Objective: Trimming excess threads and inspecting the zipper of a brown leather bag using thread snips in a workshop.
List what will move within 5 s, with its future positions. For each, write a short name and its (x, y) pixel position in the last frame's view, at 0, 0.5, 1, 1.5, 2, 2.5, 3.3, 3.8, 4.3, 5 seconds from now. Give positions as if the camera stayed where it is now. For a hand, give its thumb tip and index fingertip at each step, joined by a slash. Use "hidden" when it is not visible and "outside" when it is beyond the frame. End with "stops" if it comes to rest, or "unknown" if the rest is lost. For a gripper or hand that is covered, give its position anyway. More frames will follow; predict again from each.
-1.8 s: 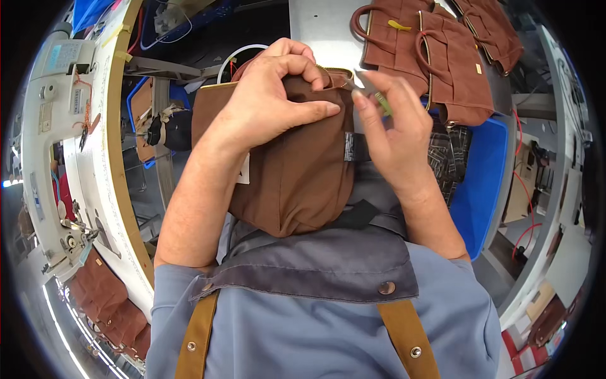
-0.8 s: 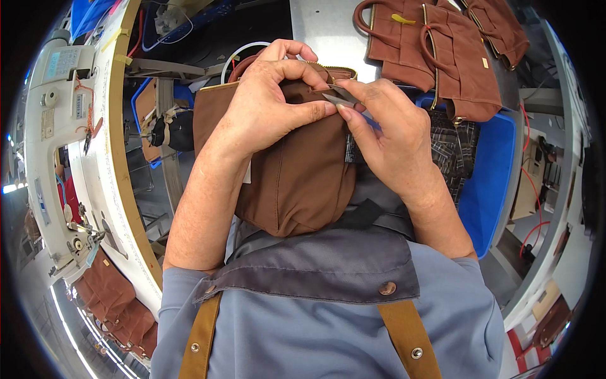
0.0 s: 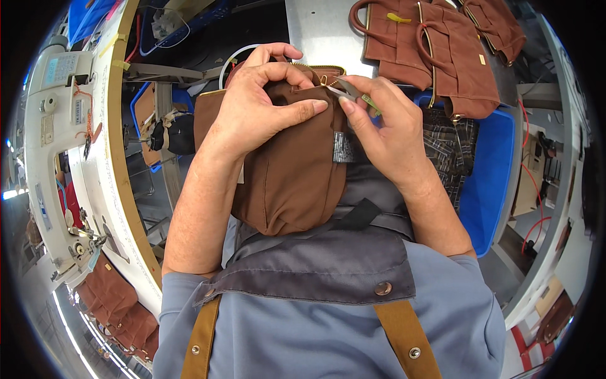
brown zippered bag with lining turned out: (286, 156) (285, 155) (286, 153) (288, 156) (279, 159) (241, 224) (286, 237) (286, 196) (280, 185) (269, 185)
thread snips: (353, 96) (347, 98) (348, 97) (331, 95) (356, 98) (377, 64) (268, 153) (228, 151) (231, 137) (253, 132)
left hand: (318, 110)/(305, 94) (318, 110)/(306, 93) (319, 111)/(306, 95) (321, 117)/(312, 102) (306, 122)/(292, 105) (218, 197)/(170, 127) (257, 217)/(215, 170) (239, 161)/(223, 133) (242, 151)/(228, 129) (233, 158)/(228, 130)
right hand: (347, 102)/(349, 79) (338, 109)/(339, 82) (337, 108)/(338, 82) (333, 105)/(330, 84) (323, 103)/(320, 104) (273, 108)/(272, 102) (212, 188)/(236, 152) (242, 163)/(211, 131) (251, 151)/(217, 122) (257, 155)/(242, 113)

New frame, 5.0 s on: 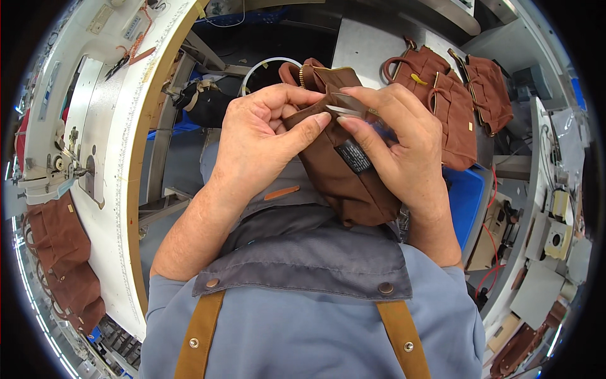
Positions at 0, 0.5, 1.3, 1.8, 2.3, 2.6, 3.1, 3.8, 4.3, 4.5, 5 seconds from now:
thread snips: (352, 107) (348, 113) (353, 112) (350, 117) (350, 119) (341, 120) (345, 114) (342, 119) (343, 121) (344, 120) (348, 113)
left hand: (325, 119)/(322, 101) (323, 126)/(320, 105) (318, 128)/(320, 107) (322, 130)/(323, 106) (321, 134)/(322, 110) (324, 134)/(325, 108) (314, 127)/(308, 109) (313, 129)/(311, 108) (312, 133)/(312, 113) (312, 133)/(312, 114) (322, 129)/(320, 112)
right hand: (345, 124)/(352, 93) (337, 128)/(342, 102) (347, 124)/(357, 101) (340, 129)/(351, 106) (342, 131)/(350, 106) (340, 129)/(345, 115) (338, 125)/(347, 103) (334, 129)/(341, 110) (336, 131)/(342, 107) (337, 129)/(343, 106) (339, 121)/(349, 102)

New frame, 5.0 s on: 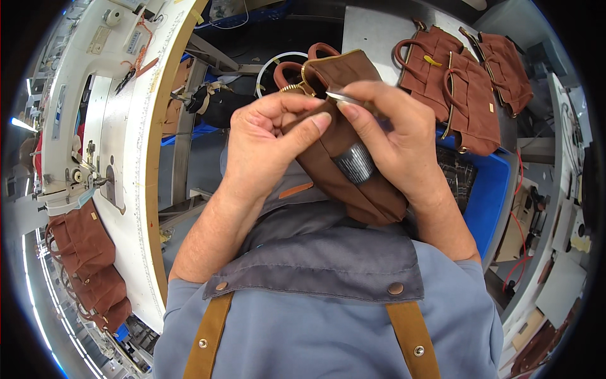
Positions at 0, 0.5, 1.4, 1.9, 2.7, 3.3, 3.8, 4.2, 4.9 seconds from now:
brown zippered bag with lining turned out: (341, 144) (328, 148) (342, 167) (343, 152) (345, 145) (340, 142) (339, 145) (340, 140) (340, 138)
thread snips: (350, 100) (412, 71) (434, 94) (392, 107) (375, 98) (379, 96) (362, 89) (382, 94) (368, 94)
left hand: (325, 120)/(322, 102) (315, 107)/(319, 82) (360, 135)/(360, 112) (361, 114)/(359, 95) (360, 104)/(358, 92) (356, 104)/(353, 90) (358, 111)/(354, 100) (349, 106)/(349, 91) (348, 110)/(345, 90)
right hand: (342, 110)/(350, 88) (377, 77)/(374, 34) (405, 83)/(407, 65) (389, 122)/(396, 87) (383, 111)/(381, 84) (376, 112)/(377, 79) (377, 105)/(369, 83) (377, 111)/(381, 76) (370, 110)/(372, 81)

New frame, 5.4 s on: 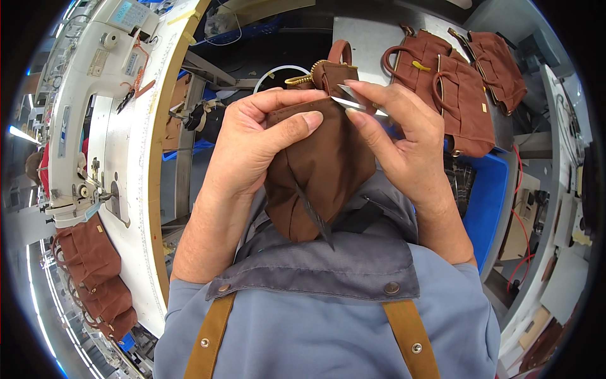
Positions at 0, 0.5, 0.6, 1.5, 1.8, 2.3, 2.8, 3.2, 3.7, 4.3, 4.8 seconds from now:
brown zippered bag with lining turned out: (317, 152) (316, 151) (315, 151) (310, 151) (312, 151) (308, 151) (308, 149) (297, 143) (301, 130) (318, 154) (318, 156)
thread snips: (358, 102) (348, 108) (346, 108) (345, 106) (347, 106) (339, 108) (339, 97) (353, 70) (377, 93) (394, 105) (367, 114)
left hand: (314, 121)/(318, 98) (310, 124)/(319, 101) (312, 125)/(320, 102) (301, 122)/(312, 99) (302, 118)/(310, 101) (299, 116)/(305, 101) (303, 121)/(309, 106) (276, 117)/(289, 98) (329, 156)/(317, 90) (342, 122)/(331, 101) (339, 122)/(330, 102)
right hand: (353, 117)/(353, 85) (344, 123)/(345, 94) (343, 123)/(344, 95) (339, 119)/(344, 96) (339, 118)/(342, 90) (335, 120)/(338, 93) (326, 115)/(336, 79) (323, 79)/(328, 68) (348, 100)/(349, 104) (366, 110)/(369, 114) (363, 125)/(366, 97)

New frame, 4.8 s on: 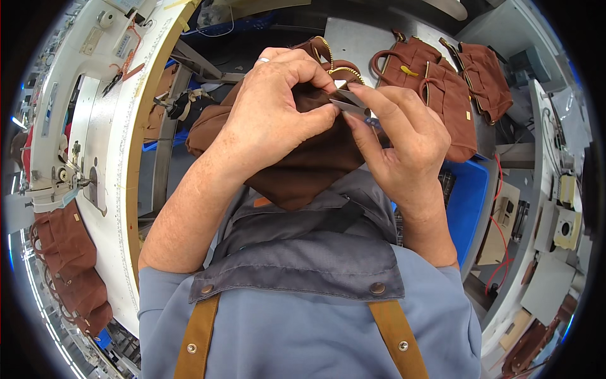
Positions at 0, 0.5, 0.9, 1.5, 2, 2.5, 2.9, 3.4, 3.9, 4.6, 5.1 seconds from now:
thread snips: (356, 107) (353, 103) (341, 101) (348, 109) (363, 106) (363, 106) (363, 105) (361, 102) (358, 103) (363, 98) (359, 100)
left hand: (327, 114)/(320, 93) (328, 112)/(319, 92) (326, 110)/(317, 94) (328, 116)/(320, 99) (330, 118)/(321, 99) (322, 116)/(323, 98) (328, 118)/(323, 99) (329, 116)/(320, 99) (327, 119)/(319, 105) (330, 112)/(326, 98) (328, 117)/(328, 103)
right hand: (351, 118)/(357, 90) (353, 116)/(357, 90) (349, 114)/(350, 91) (362, 122)/(358, 103) (359, 119)/(365, 92) (357, 119)/(364, 92) (358, 118)/(365, 91) (356, 117)/(364, 90) (354, 115)/(361, 91) (354, 111)/(365, 84) (354, 113)/(363, 86)

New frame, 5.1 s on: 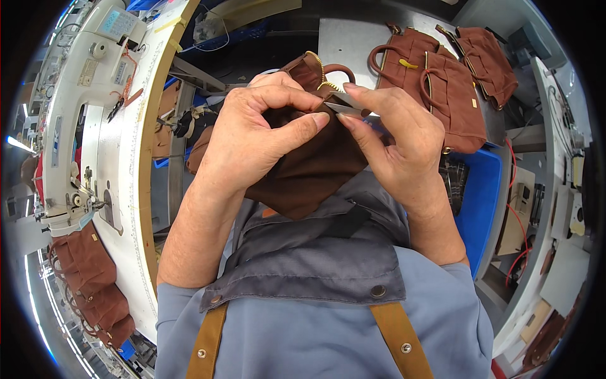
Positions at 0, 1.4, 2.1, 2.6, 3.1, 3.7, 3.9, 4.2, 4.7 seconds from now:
thread snips: (348, 106) (352, 106) (352, 108) (351, 107) (351, 109) (348, 108) (346, 105) (355, 109) (377, 92)
left hand: (320, 126)/(319, 112) (310, 97)/(320, 103) (313, 98)/(322, 105) (314, 101)/(318, 104) (318, 102)/(322, 108) (316, 103)/(319, 106) (326, 110)/(330, 110) (312, 103)/(317, 104) (312, 99)/(317, 103)
right hand: (346, 120)/(350, 91) (343, 118)/(351, 94) (345, 120)/(352, 96) (346, 120)/(354, 96) (347, 122)/(355, 97) (339, 121)/(345, 98) (333, 117)/(338, 90) (348, 119)/(355, 92) (346, 112)/(360, 77)

